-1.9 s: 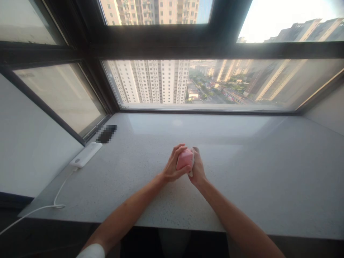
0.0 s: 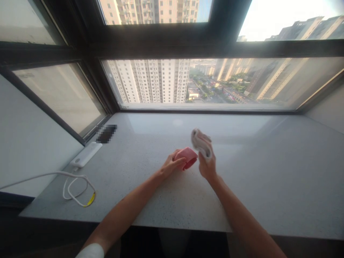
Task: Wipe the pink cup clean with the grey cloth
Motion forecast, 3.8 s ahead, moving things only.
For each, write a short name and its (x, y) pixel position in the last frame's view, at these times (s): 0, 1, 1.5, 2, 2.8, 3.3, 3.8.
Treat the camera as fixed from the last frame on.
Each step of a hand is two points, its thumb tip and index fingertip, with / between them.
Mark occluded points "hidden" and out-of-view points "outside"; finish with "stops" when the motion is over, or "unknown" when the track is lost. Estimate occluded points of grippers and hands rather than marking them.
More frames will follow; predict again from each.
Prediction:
pink cup: (187, 158) (177, 155) (177, 156) hidden hidden hidden (175, 156)
left hand: (186, 158)/(187, 154) (178, 155)/(177, 150) stops

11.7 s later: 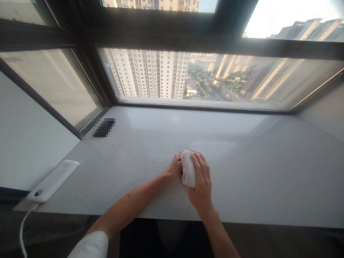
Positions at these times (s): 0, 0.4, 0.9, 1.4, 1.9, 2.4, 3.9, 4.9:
pink cup: hidden (185, 167) (181, 164) (177, 161) (174, 159) (172, 147) (175, 146) (172, 153)
grey cloth: (188, 168) (192, 166) (185, 156) (174, 152) (173, 149) (178, 144) (180, 137) (180, 147)
right hand: (194, 171)/(193, 152) (194, 174)/(197, 156) (189, 161)/(182, 148) (181, 159)/(167, 143) (180, 158)/(167, 143) (181, 148)/(179, 134) (181, 140)/(177, 132) (180, 150)/(178, 139)

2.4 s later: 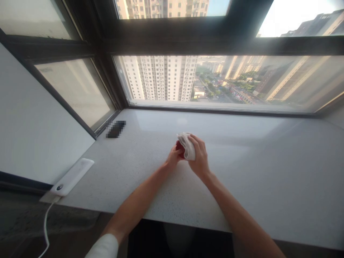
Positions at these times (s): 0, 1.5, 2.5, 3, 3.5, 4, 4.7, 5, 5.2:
left hand: (186, 149)/(184, 144) (177, 139)/(187, 142) (182, 148)/(185, 146) (178, 145)/(181, 143) (174, 144)/(175, 142) (179, 144)/(179, 143) (176, 144)/(175, 143) (180, 147)/(181, 145) (175, 145)/(176, 143)
right hand: (190, 151)/(188, 136) (191, 143)/(186, 134) (190, 153)/(187, 141) (185, 152)/(185, 141) (188, 151)/(190, 142) (192, 146)/(189, 139) (190, 148)/(192, 141) (189, 146)/(185, 141) (189, 149)/(192, 142)

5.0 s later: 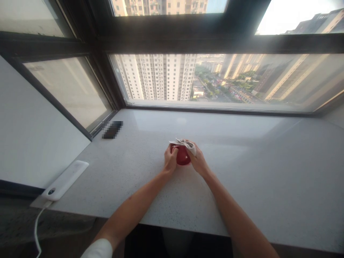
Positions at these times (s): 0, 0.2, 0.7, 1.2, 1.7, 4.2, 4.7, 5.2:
pink cup: (183, 155) (179, 151) (180, 151) (179, 152) (180, 152) (178, 148) (178, 148) (188, 152)
grey cloth: (187, 145) (189, 146) (189, 147) (189, 147) (188, 145) (193, 150) (199, 152) (198, 143)
left hand: (178, 148)/(180, 146) (173, 145)/(174, 144) (174, 144)/(174, 144) (175, 144)/(173, 143) (176, 145)/(176, 144) (172, 145)/(174, 146) (173, 147)/(174, 140) (193, 166)/(185, 141)
right hand: (187, 147)/(183, 141) (187, 150)/(190, 142) (187, 149)/(190, 142) (187, 150)/(190, 142) (187, 147)/(187, 140) (193, 147)/(183, 141) (206, 150)/(195, 146) (198, 141)/(191, 143)

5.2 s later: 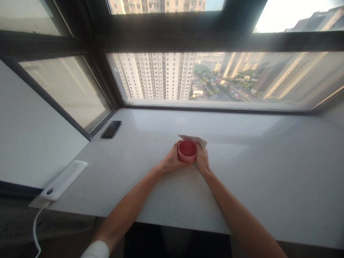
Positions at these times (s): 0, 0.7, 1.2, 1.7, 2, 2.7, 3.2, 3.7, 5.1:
pink cup: (187, 151) (182, 147) (182, 148) (182, 147) (182, 148) (181, 147) (182, 147) (182, 147) (253, 144)
grey cloth: (197, 142) (215, 146) (209, 150) (185, 176) (180, 175) (179, 177) (179, 177) (179, 177) (184, 174)
left hand: (191, 165)/(184, 141) (185, 159)/(179, 141) (185, 158)/(178, 141) (184, 158)/(177, 138) (176, 144)/(174, 135) (160, 143)/(158, 137) (174, 143)/(175, 136) (163, 138)/(167, 136) (160, 140)/(162, 140)
right hand: (197, 140)/(190, 142) (222, 144)/(218, 142) (213, 145)/(209, 144) (171, 190)/(174, 167) (169, 181)/(167, 167) (177, 156)/(189, 137) (178, 154)/(189, 138) (177, 153)/(187, 139) (168, 193)/(166, 173)

